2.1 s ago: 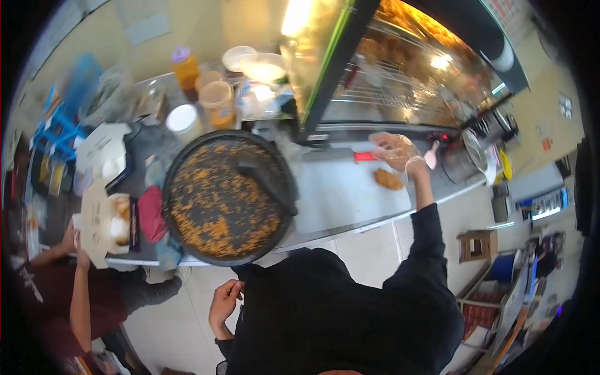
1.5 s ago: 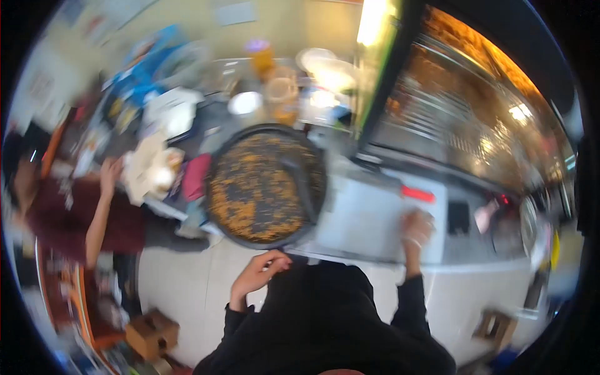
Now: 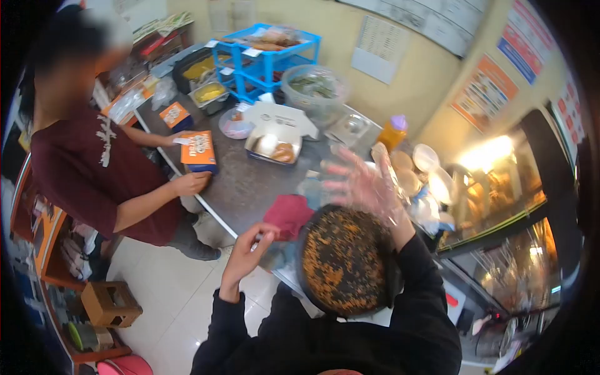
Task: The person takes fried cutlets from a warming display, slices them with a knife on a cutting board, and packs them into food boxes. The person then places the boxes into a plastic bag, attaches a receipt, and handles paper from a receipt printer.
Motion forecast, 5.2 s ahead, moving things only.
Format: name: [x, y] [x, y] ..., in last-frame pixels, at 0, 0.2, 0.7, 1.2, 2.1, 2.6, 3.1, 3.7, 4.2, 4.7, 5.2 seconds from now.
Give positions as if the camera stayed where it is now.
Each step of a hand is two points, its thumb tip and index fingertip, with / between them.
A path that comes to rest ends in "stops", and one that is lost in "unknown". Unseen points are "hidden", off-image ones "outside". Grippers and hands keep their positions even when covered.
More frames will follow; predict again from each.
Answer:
left hand: [273, 236]/[278, 233] [374, 257]/[374, 244] [444, 303]/[443, 301] [429, 270]/[431, 267] [360, 345]/[358, 350] outside [249, 361]/[255, 356] outside [195, 275]/[205, 277] [241, 144]/[244, 143] [247, 146]/[247, 149]
right hand: [382, 151]/[341, 152] [466, 249]/[414, 234] [478, 327]/[462, 318] [441, 324]/[440, 320] [448, 367]/[446, 357] [416, 337]/[415, 324] [338, 350]/[338, 336] outside/[299, 373] [274, 266]/[273, 266] [298, 158]/[297, 162] [292, 156]/[301, 149]

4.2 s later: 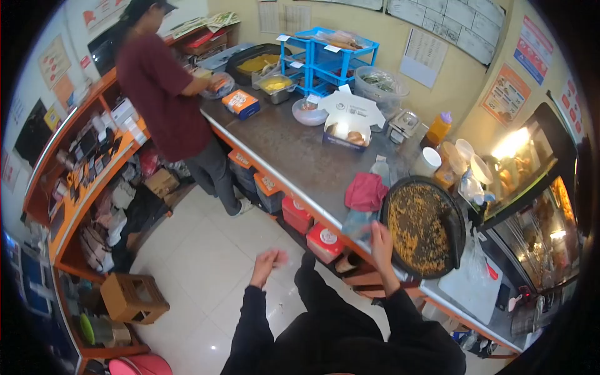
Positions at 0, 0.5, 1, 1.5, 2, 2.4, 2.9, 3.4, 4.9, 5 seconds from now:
orange Mang Katsu food box: [348, 129] [346, 132] [345, 134] [281, 121] [276, 123] [276, 125] [275, 125] [270, 116] [274, 121] [273, 120]
fried cutlet: [355, 138] [354, 137] [354, 137] [289, 120] hidden hidden hidden hidden hidden hidden
left hand: [275, 250]/[283, 253] [318, 128]/[318, 129] [325, 129]/[322, 134] [250, 111]/[246, 108] [262, 123]/[261, 121] [266, 120]/[261, 121] [263, 119]/[262, 122] [258, 123]/[268, 112] [263, 136]/[272, 123] [263, 136]/[272, 123]
right hand: [374, 225]/[368, 228] [369, 143]/[366, 148] [367, 140]/[373, 135] [319, 114]/[328, 114] [288, 131]/[296, 129] [294, 123]/[304, 127] [293, 124]/[298, 131] [270, 136]/[274, 116] [277, 140]/[274, 123] [278, 138]/[276, 124]

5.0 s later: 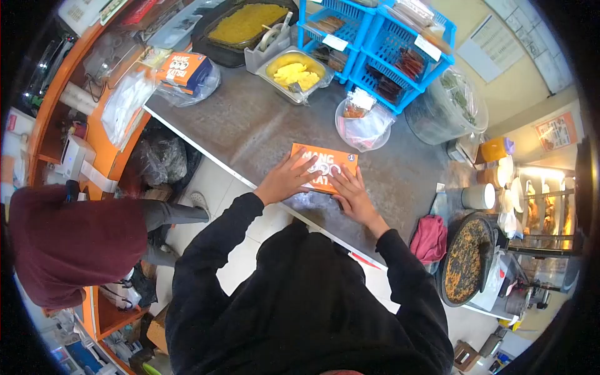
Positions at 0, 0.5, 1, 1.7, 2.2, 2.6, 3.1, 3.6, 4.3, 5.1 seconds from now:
orange Mang Katsu food box: [323, 169] [325, 171] [270, 158] [166, 57] [158, 55] [163, 54] [167, 56] [171, 58] [167, 56] [171, 70]
clear plastic bag with food boxes: [187, 80] [187, 80] [187, 80] [187, 80] [164, 77] [171, 75] [179, 80] [218, 86] [169, 68] [183, 69]
left hand: [307, 192]/[321, 173] [306, 195]/[311, 161] [247, 158]/[237, 149] [149, 62]/[156, 61] [149, 45]/[153, 47] [161, 35]/[165, 38] [172, 46]/[174, 43] [179, 58]/[177, 44] [174, 59]/[173, 43] [170, 79]/[169, 61]
right hand: [335, 198]/[330, 178] [351, 197]/[359, 175] [299, 172]/[305, 160] [171, 64]/[195, 46] [167, 74]/[161, 57] [169, 76]/[162, 58] [169, 65]/[169, 45] [234, 60]/[231, 61] [146, 64]/[156, 55] [119, 104]/[141, 72]

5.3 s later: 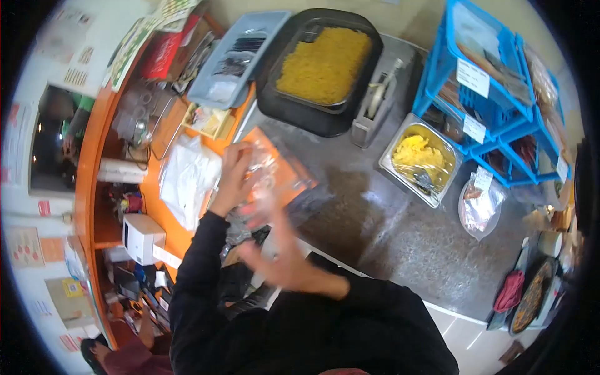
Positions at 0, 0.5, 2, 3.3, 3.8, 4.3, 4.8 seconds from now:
orange Mang Katsu food box: [262, 171] [268, 171] [272, 170] [313, 166] [314, 171] [327, 182] [292, 215]
clear plastic bag with food boxes: [272, 183] [276, 194] [280, 190] [325, 175] [327, 179] [336, 187] [308, 218]
left hand: [264, 173]/[256, 153] [224, 144]/[231, 140] [229, 157]/[245, 150] [281, 192]/[283, 185] [284, 194]/[285, 184] [291, 183]/[297, 175] [277, 225]/[266, 216]
right hand: [243, 249]/[260, 192] [304, 167]/[307, 119] [310, 158]/[323, 152] [346, 167]/[342, 162] [350, 166]/[345, 161] [365, 168]/[356, 162] [321, 220]/[328, 200]

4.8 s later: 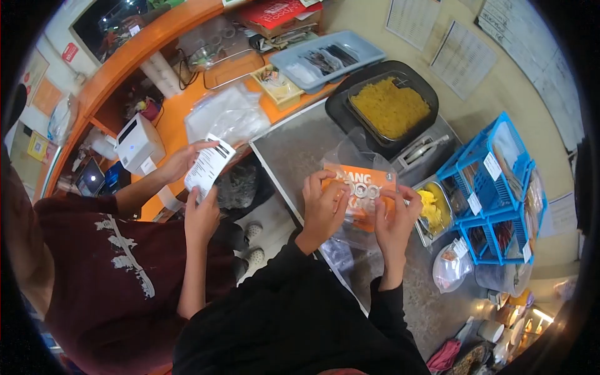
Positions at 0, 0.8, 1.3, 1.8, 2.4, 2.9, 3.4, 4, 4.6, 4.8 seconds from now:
orange Mang Katsu food box: [361, 190] [371, 212] [377, 201] [354, 190] [340, 182] [349, 180] [312, 159] [400, 257] [400, 262] [401, 263]
clear plastic bag with food boxes: [359, 202] [344, 223] [336, 213] [324, 196] [332, 204] [312, 194] [315, 191] [320, 187] [304, 190] [288, 188]
left hand: [343, 192]/[341, 181] [389, 238]/[379, 203] [367, 200]/[355, 171] [330, 180]/[329, 162] [301, 194]/[297, 178] [298, 205]/[292, 176] [313, 202]/[314, 187] [341, 218]/[347, 186] [340, 226]/[322, 179] [320, 231]/[317, 192]
right hand: [379, 203]/[392, 191] [396, 212]/[402, 200] [409, 197]/[417, 184] [387, 184]/[393, 167] [337, 194]/[334, 167] [354, 208]/[355, 157] [330, 214]/[319, 127] [383, 275]/[414, 253] [365, 182]/[363, 185] [318, 195]/[320, 194]

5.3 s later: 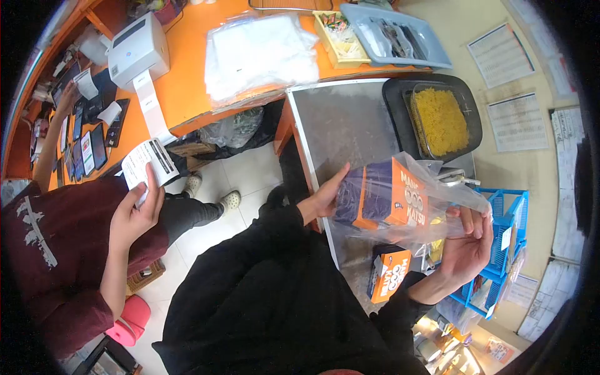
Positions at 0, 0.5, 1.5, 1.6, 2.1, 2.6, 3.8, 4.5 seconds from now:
clear plastic bag with food boxes: [389, 197] [403, 205] [391, 246] [398, 253] [407, 285] [408, 298] [388, 270] [382, 270]
printed paper receipt: [152, 108] [152, 108] [152, 108] [152, 108] [350, 234] [385, 238] [388, 304] [399, 309]
left hand: [348, 165]/[366, 181] [361, 164]/[365, 175] [375, 242]/[392, 238] [379, 241]/[397, 235] [405, 236]/[403, 238] [441, 221]/[436, 227] [388, 281]/[409, 257] [383, 282]/[401, 257]
right hand: [489, 220]/[488, 216] [471, 216]/[462, 201] [439, 240]/[429, 251] [445, 235]/[437, 243] [408, 266]/[407, 244] [438, 263]/[438, 251] [384, 302]/[397, 297] [379, 312]/[408, 312]

